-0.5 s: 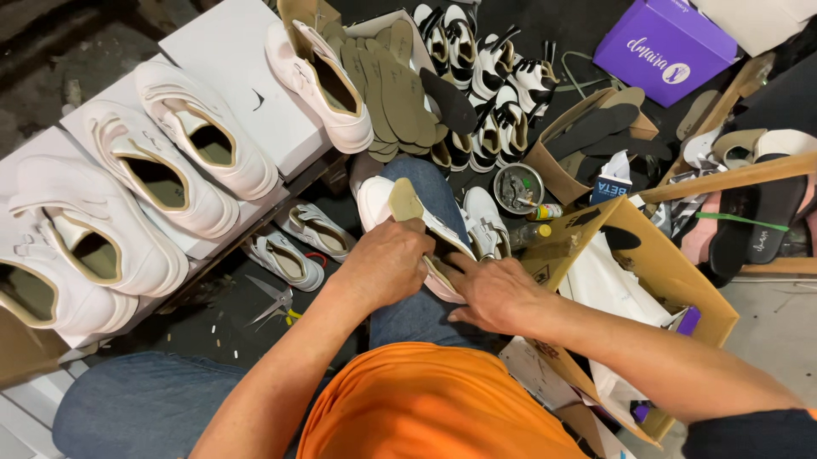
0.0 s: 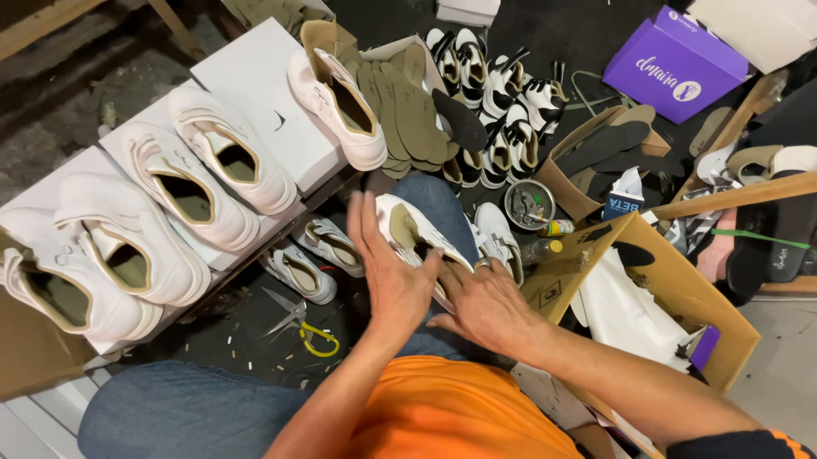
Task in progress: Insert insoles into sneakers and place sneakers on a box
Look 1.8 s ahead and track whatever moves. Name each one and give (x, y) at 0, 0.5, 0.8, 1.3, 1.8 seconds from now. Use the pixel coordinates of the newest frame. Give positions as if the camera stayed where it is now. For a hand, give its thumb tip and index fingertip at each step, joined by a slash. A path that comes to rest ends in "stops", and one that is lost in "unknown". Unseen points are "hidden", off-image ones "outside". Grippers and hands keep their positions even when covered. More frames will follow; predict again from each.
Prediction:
left hand: (437, 254)/(375, 196) (426, 264)/(424, 254) (426, 275)/(431, 263) (427, 284)/(418, 229) (444, 282)/(427, 246)
right hand: (433, 324)/(434, 261) (428, 319)/(448, 261) (430, 307)/(455, 258) (437, 296)/(441, 266) (438, 294)/(444, 265)

